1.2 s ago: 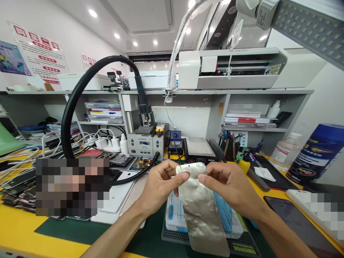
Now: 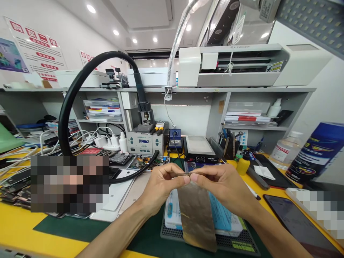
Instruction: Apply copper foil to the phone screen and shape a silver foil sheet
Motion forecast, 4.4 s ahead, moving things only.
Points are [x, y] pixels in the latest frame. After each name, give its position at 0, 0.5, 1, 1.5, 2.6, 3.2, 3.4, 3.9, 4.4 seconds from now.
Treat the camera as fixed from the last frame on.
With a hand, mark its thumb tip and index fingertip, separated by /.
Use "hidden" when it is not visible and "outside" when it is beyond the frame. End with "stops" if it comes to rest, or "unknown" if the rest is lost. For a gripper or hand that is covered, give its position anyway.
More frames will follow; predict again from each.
silver and copper foil sheet: [197, 212] [195, 213] [196, 215] [195, 213] [191, 205] [185, 206] [185, 205] [184, 203] [187, 205]
left hand: [192, 178]/[185, 181] [185, 171]/[186, 181] [191, 178]/[184, 178] [185, 172]/[184, 180] [187, 171]/[184, 182] [189, 174]/[185, 174] [189, 175]/[186, 174] [182, 166]/[183, 176] [189, 174]/[184, 175]
right hand: [191, 176]/[185, 180] [192, 176]/[185, 178] [192, 174]/[186, 177] [191, 175]/[190, 187] [189, 177]/[188, 171] [186, 178]/[184, 171] [186, 179]/[183, 169] [187, 177]/[182, 165] [188, 178]/[182, 165]

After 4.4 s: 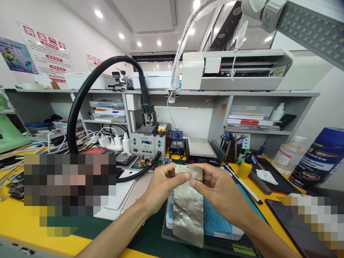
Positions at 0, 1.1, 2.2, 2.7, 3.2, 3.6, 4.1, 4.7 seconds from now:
silver and copper foil sheet: [189, 206] [199, 208] [199, 215] [192, 175] [189, 176] [189, 185] [203, 220] [204, 224]
left hand: [191, 175]/[186, 177] [193, 174]/[190, 186] [194, 175]/[188, 185] [183, 196]/[187, 191] [171, 206]/[184, 215] [177, 205]/[192, 212] [191, 183]/[188, 193] [191, 182]/[185, 192]
right hand: [190, 179]/[184, 166] [198, 177]/[203, 184] [201, 178]/[208, 190] [218, 201]/[204, 203] [219, 226]/[202, 221] [219, 211]/[207, 216] [202, 183]/[202, 199] [199, 184]/[205, 204]

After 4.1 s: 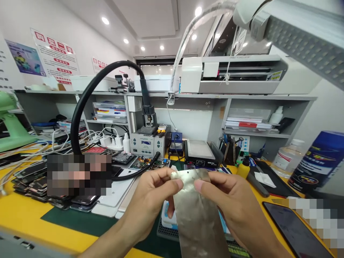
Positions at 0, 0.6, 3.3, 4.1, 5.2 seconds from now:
silver and copper foil sheet: [198, 219] [199, 223] [191, 198] stops
small teal scraper tool: hidden hidden hidden [184, 206] [185, 198]
right hand: [194, 179]/[195, 195] [193, 181]/[198, 200] [217, 173]/[218, 169] [194, 207]/[187, 208] [193, 206]/[187, 199]

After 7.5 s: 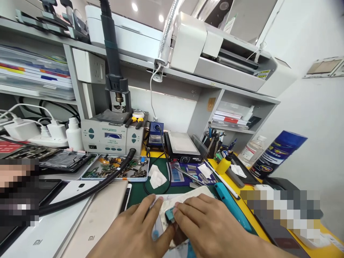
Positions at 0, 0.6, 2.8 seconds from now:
small teal scraper tool: [171, 215] [170, 214] [198, 169]
left hand: [159, 234]/[171, 220] [164, 239]/[172, 224] unknown
right hand: [180, 220]/[172, 213] [179, 226]/[173, 217] [199, 162]/[198, 159]

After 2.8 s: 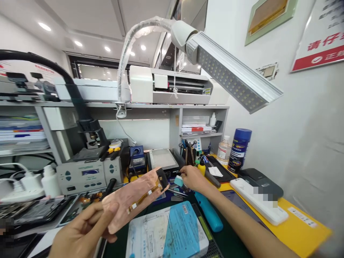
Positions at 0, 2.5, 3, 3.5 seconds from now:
silver and copper foil sheet: hidden [154, 204] [155, 199] [155, 197]
right hand: [177, 174]/[178, 171] [174, 190]/[169, 193] [175, 187]/[168, 184] [174, 184]/[172, 189]

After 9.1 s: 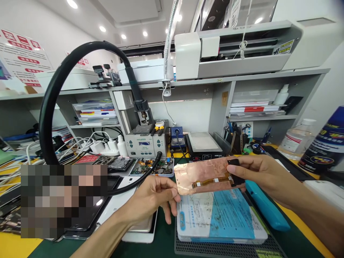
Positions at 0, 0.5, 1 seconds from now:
left hand: [185, 191]/[181, 201] [185, 188]/[176, 207] [186, 195]/[178, 209]

